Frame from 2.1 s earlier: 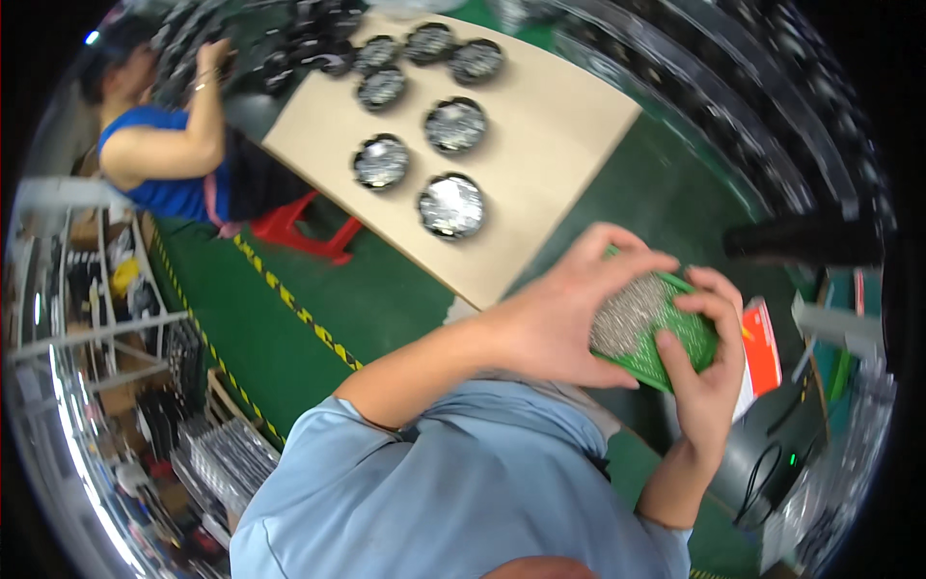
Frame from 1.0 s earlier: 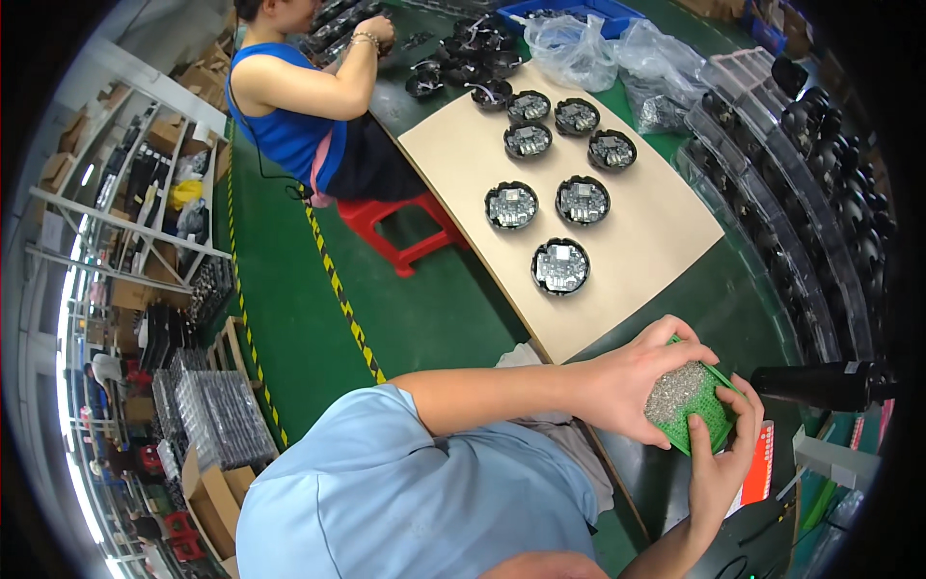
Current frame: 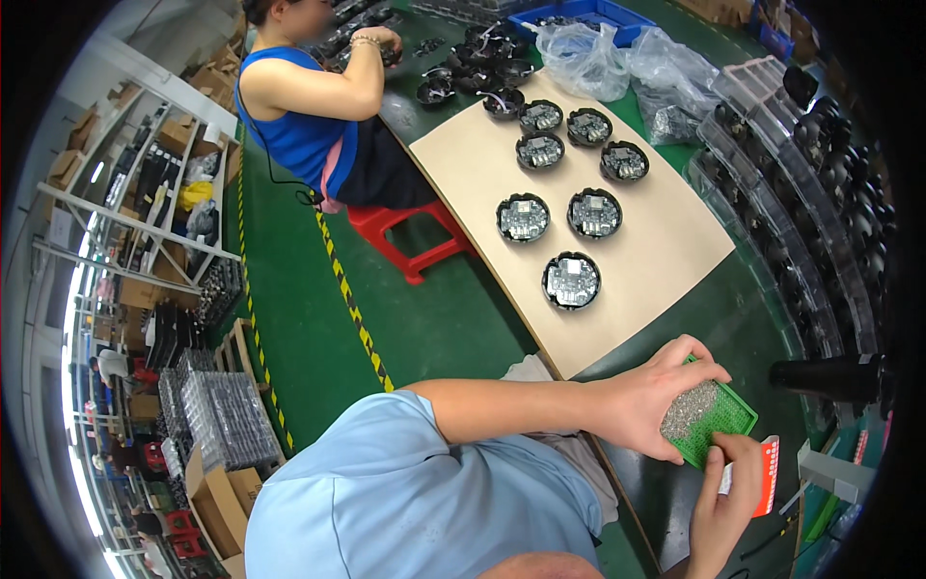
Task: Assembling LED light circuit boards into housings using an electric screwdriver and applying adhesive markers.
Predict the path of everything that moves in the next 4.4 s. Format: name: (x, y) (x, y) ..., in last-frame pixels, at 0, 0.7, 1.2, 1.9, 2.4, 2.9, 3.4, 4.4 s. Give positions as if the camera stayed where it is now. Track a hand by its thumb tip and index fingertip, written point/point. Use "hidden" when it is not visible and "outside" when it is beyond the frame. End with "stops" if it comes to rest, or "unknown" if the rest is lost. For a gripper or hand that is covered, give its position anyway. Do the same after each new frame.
green plastic screw tray: (706, 414) (690, 383) (711, 364) (716, 364) (716, 367) (721, 357) stops
black electric screwdriver: (832, 378) (832, 378) (832, 378) (820, 396) (815, 400) (831, 412) (835, 419) (821, 433)
left hand: (672, 453)/(727, 378) (661, 408)/(710, 346) (687, 381)/(740, 330) (717, 361)/(740, 324) (702, 386)/(742, 334) (712, 384)/(754, 344) (723, 360)/(735, 357) (727, 405)/(732, 395)
right hand: (711, 455)/(714, 448) (744, 426)/(748, 420) (762, 428)/(785, 420) (877, 402)/(851, 339) (864, 420)/(816, 354) unknown

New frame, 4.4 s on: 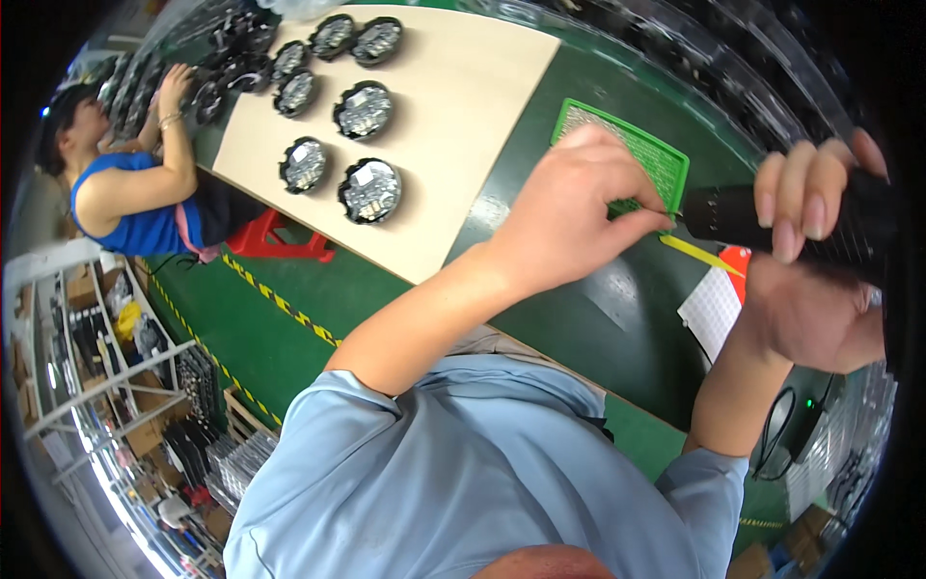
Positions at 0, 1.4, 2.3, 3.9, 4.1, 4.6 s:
black electric screwdriver: (810, 224) (831, 175) (808, 177) stops
round black housing with circuit board: (370, 190) (375, 188) (546, 243) (605, 292) (611, 292) (610, 286)
left hand: (653, 222)/(651, 208) (404, 209)/(369, 154) (549, 300)/(528, 236) (616, 266)/(640, 274) (623, 268)/(643, 274) (626, 265)/(642, 258)

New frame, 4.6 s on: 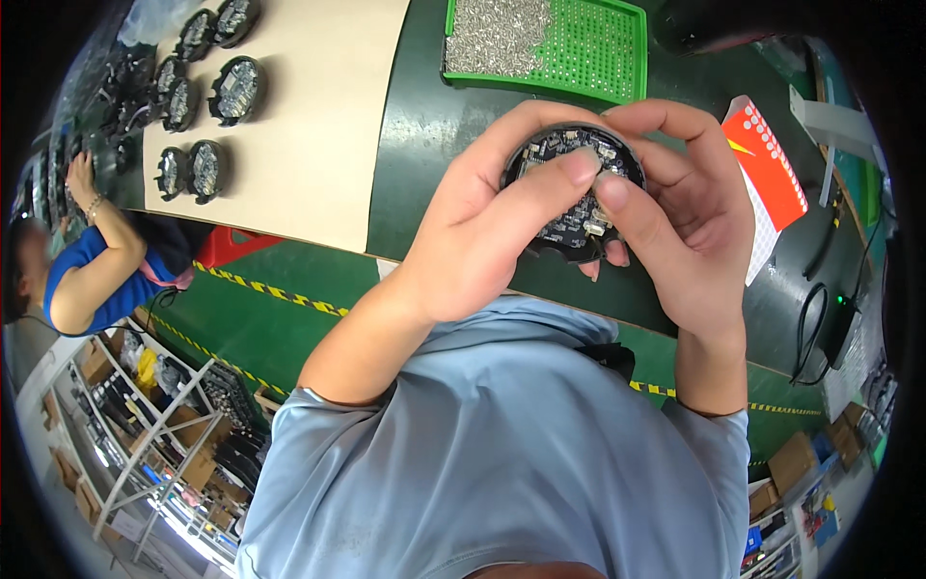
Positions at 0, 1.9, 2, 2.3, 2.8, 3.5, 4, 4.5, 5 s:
black electric screwdriver: (738, 17) hidden hidden hidden outside outside hidden (758, 3) outside
round black housing with circuit board: (573, 191) (545, 105) (566, 119) (571, 130) (583, 136) (577, 133) (581, 145) (572, 138) (566, 137)
left hand: (584, 158)/(610, 143) (553, 75)/(561, 50) (570, 86)/(587, 59) (580, 98)/(604, 83) (594, 103)/(615, 88) (585, 99)/(614, 88) (567, 86)/(598, 76) (560, 90)/(587, 91) (563, 83)/(588, 76)

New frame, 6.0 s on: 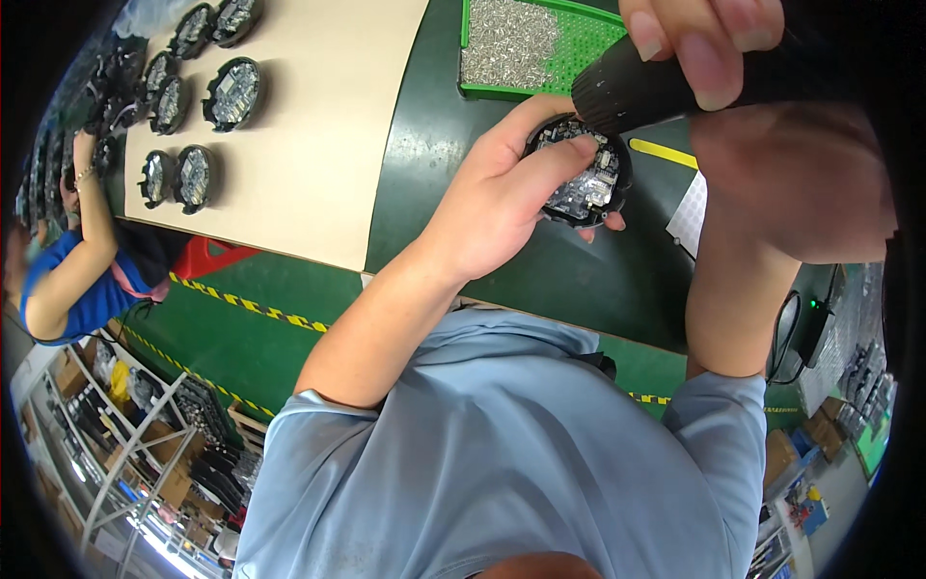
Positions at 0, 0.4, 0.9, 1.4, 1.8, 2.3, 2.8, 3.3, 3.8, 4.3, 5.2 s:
black electric screwdriver: (723, 65) (715, 63) (709, 47) (783, 72) (747, 38) (714, 34) (706, 35) (791, 104) (734, 70) (723, 73) (777, 55)
round black housing with circuit board: (577, 171) (579, 169) (576, 167) (582, 172) (577, 182) (555, 164) (552, 152) (554, 146) (554, 144) (554, 145) (556, 155)
left hand: (590, 141)/(608, 129) (590, 139)/(607, 128) (585, 134)/(600, 126) (596, 142)/(621, 124) (583, 147)/(597, 122) (559, 132)/(571, 103) (558, 117)/(579, 103) (553, 118)/(578, 93) (553, 115)/(572, 84) (553, 116)/(572, 87) (559, 122)/(565, 91)

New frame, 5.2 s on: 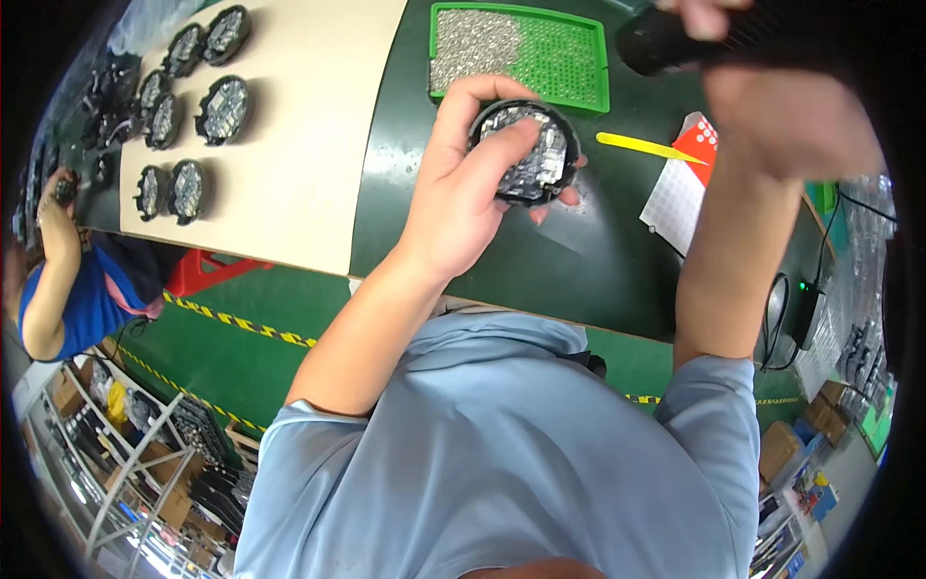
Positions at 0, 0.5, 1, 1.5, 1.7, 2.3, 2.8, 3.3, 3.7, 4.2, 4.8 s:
black electric screwdriver: (731, 32) (671, 20) (668, 11) (736, 77) (715, 66) (699, 43) (780, 101) (784, 201) (769, 229) (763, 238) (770, 196)
round black housing with circuit board: (524, 152) (515, 150) (520, 147) (526, 148) (524, 146) (521, 142) (533, 152) (522, 130) hidden hidden hidden
left hand: (524, 121)/(529, 92) (515, 121)/(520, 94) (519, 116)/(528, 83) (522, 120)/(541, 86) (525, 120)/(544, 86) (521, 115)/(541, 85) (533, 124)/(542, 91) (527, 91)/(520, 51) unknown

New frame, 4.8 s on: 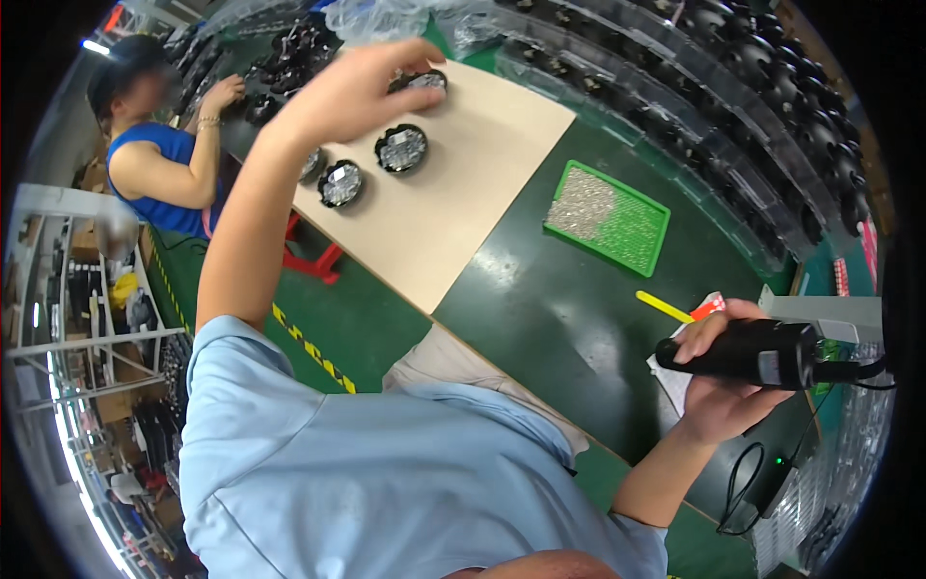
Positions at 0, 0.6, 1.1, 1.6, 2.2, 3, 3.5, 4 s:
black electric screwdriver: (745, 353) (775, 302) (757, 241) (757, 241) (757, 241) (757, 241) hidden hidden
round black housing with circuit board: (401, 148) (436, 177) (519, 264) (530, 282) (567, 294) (574, 315) (581, 336) (595, 340)
left hand: (436, 93)/(437, 59) (435, 211)/(436, 165) (510, 304)/(515, 250) (520, 321)/(524, 271) (557, 336)/(565, 282) (586, 302)/(609, 311) (592, 325)/(616, 316) (602, 343)/(630, 309)
right hand: (794, 395)/(730, 295) (763, 343)/(756, 255) (682, 320)/(717, 302) (626, 271)/(643, 266) (587, 302)/(604, 288) (626, 315)/(632, 289) unknown

